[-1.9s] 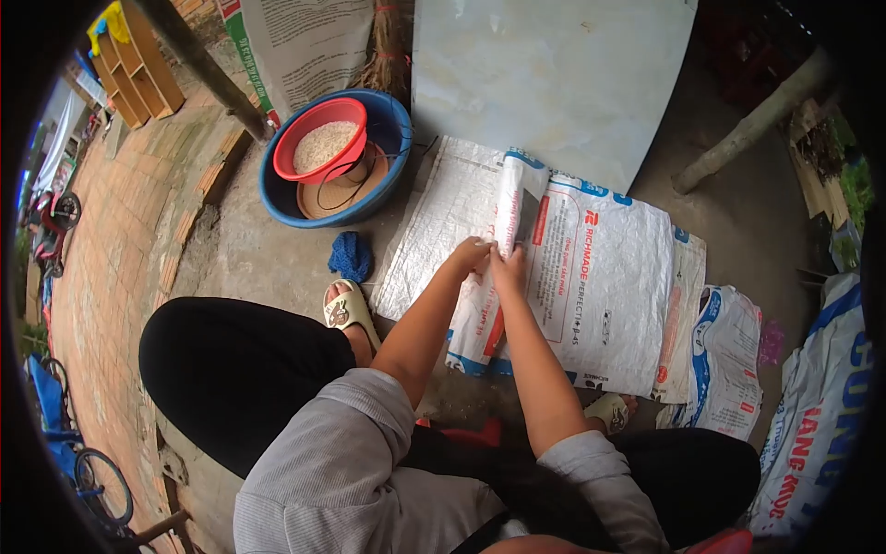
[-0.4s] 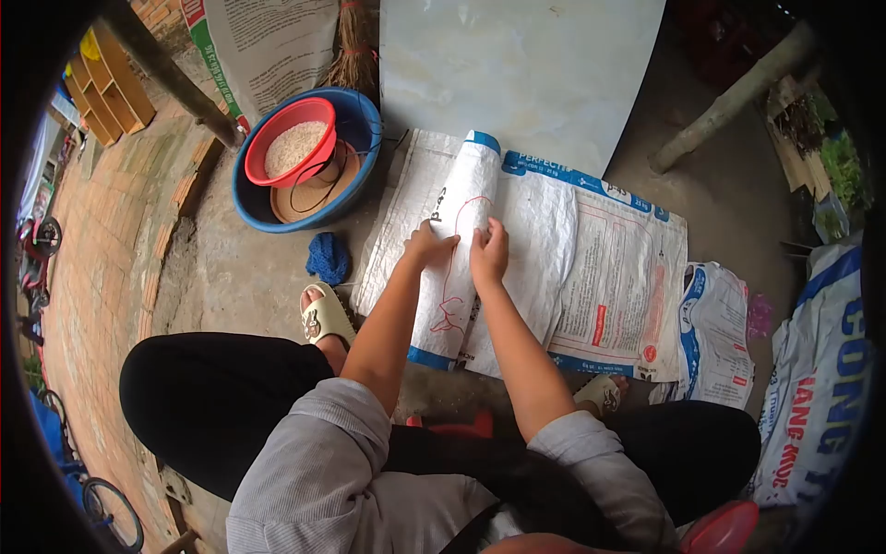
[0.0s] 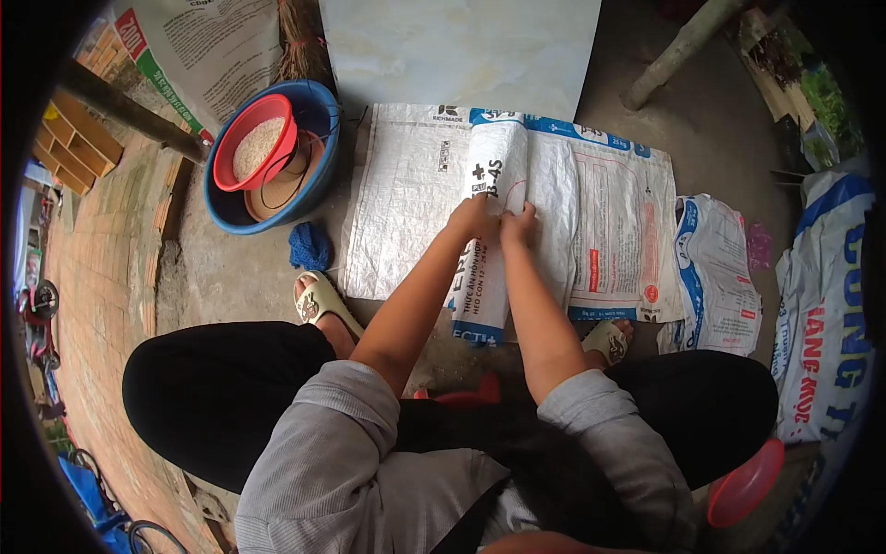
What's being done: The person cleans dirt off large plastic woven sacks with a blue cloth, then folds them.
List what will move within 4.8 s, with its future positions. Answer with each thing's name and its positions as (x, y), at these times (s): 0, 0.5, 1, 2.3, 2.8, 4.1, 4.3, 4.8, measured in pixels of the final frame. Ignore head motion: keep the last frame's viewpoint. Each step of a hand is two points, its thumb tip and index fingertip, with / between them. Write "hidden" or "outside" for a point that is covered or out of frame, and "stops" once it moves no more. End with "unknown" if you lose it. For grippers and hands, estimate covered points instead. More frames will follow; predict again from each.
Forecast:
white woven sack with blue edges and red print: (498, 229) (500, 231) (524, 235) (493, 183) (486, 178) (506, 177) (526, 197) (528, 200)
white woven feed sack with blue edges and pig drawing: (588, 229) (588, 229) (588, 229) (588, 229) (588, 229) (588, 229) (588, 229) (489, 209)
left hand: (500, 220)/(483, 194) (507, 203)/(498, 203) (524, 218)/(501, 195) (477, 223)/(471, 215) (466, 196)/(442, 178) (493, 198)/(479, 170) (513, 228)/(505, 195) (372, 216)/(336, 202)
right hand: (506, 211)/(526, 205) (522, 193)/(489, 204) (550, 214)/(563, 223) (495, 234)/(497, 227) (503, 191)/(536, 173) (505, 195)/(524, 179) (512, 232)/(552, 201) (507, 221)/(551, 201)

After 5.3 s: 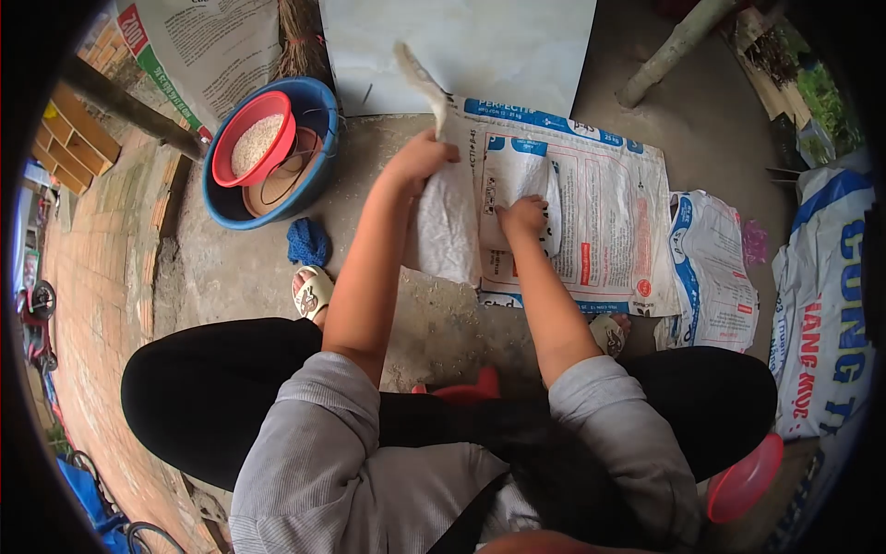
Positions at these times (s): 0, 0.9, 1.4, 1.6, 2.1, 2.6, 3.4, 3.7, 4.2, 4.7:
white woven feed sack with blue edges and pig drawing: (561, 208) (531, 193) (529, 196) (524, 197) (491, 207) (493, 211) (498, 213) (534, 199) (535, 209) (473, 190)
left hand: (458, 157)/(464, 141) (535, 247)/(536, 245) (481, 195)/(430, 162) (471, 194)/(417, 169) (450, 186)/(437, 183) (509, 241)/(509, 193) (496, 183)/(455, 167) (569, 224)/(549, 181) (529, 201)/(496, 181) (516, 203)/(508, 158)
right hand: (498, 207)/(538, 194) (528, 153)/(536, 141) (494, 199)/(515, 183) (475, 192)/(493, 162) (440, 203)/(450, 181) (533, 182)/(530, 182) (492, 178)/(492, 180) (566, 166)/(554, 182) (552, 192)/(568, 196) (492, 225)/(498, 224)

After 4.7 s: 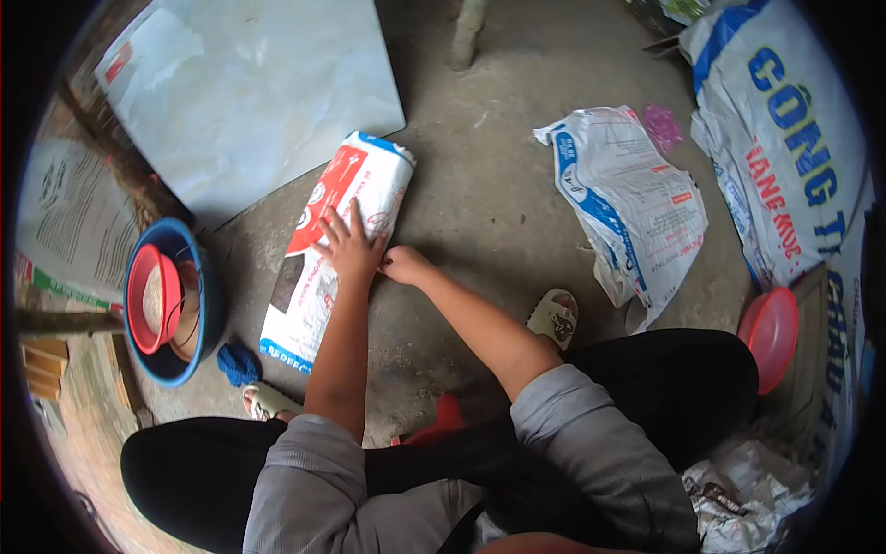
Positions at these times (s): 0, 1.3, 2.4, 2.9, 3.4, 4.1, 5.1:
white woven feed sack with blue edges and pig drawing: (335, 249) (293, 311) (360, 323) (192, 294) (132, 362) (309, 246) (363, 245)
crumpled white woven sack with blue and red print: (626, 205) (467, 166) (371, 183) (384, 172) (381, 248) (388, 238) (376, 238)
left hand: (383, 237)/(351, 200) (321, 136)/(341, 131) (358, 286)/(352, 272) (213, 273)/(205, 257) (170, 266)/(159, 248) (309, 260)/(300, 249) (366, 259)/(362, 258)
right hand: (375, 266)/(383, 261) (338, 195)/(344, 168) (373, 225)/(345, 217) (397, 208)/(377, 181) (385, 341)/(355, 329) (430, 285)/(436, 223) (445, 268)/(441, 218)

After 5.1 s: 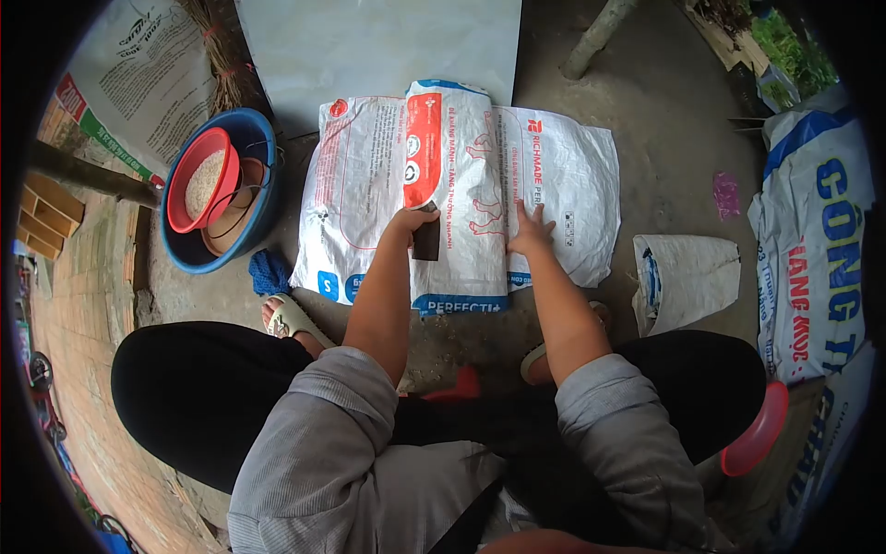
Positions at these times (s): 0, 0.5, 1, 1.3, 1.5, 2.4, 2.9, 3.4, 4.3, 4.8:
white woven feed sack with blue edges and pig drawing: (455, 197) (447, 199) (439, 197) (439, 198) (438, 198) (463, 308) (469, 309) (466, 307) hidden hidden
crumpled white woven sack with blue and red print: (464, 197) (464, 197) (455, 194) (451, 194) (451, 196) (491, 191) (500, 194) (496, 197) (470, 204) (474, 214)
left hand: (440, 214)/(435, 212) (416, 200)/(402, 195) (324, 195)/(298, 200) (343, 177)/(344, 179) (349, 171)/(351, 166) (490, 190)/(485, 162) (470, 183)/(472, 178) (461, 202)/(448, 169) (447, 193)/(430, 185) (512, 223)/(483, 208)
right hand: (509, 248)/(521, 202) (459, 197)/(480, 172) (431, 221)/(448, 185) unknown

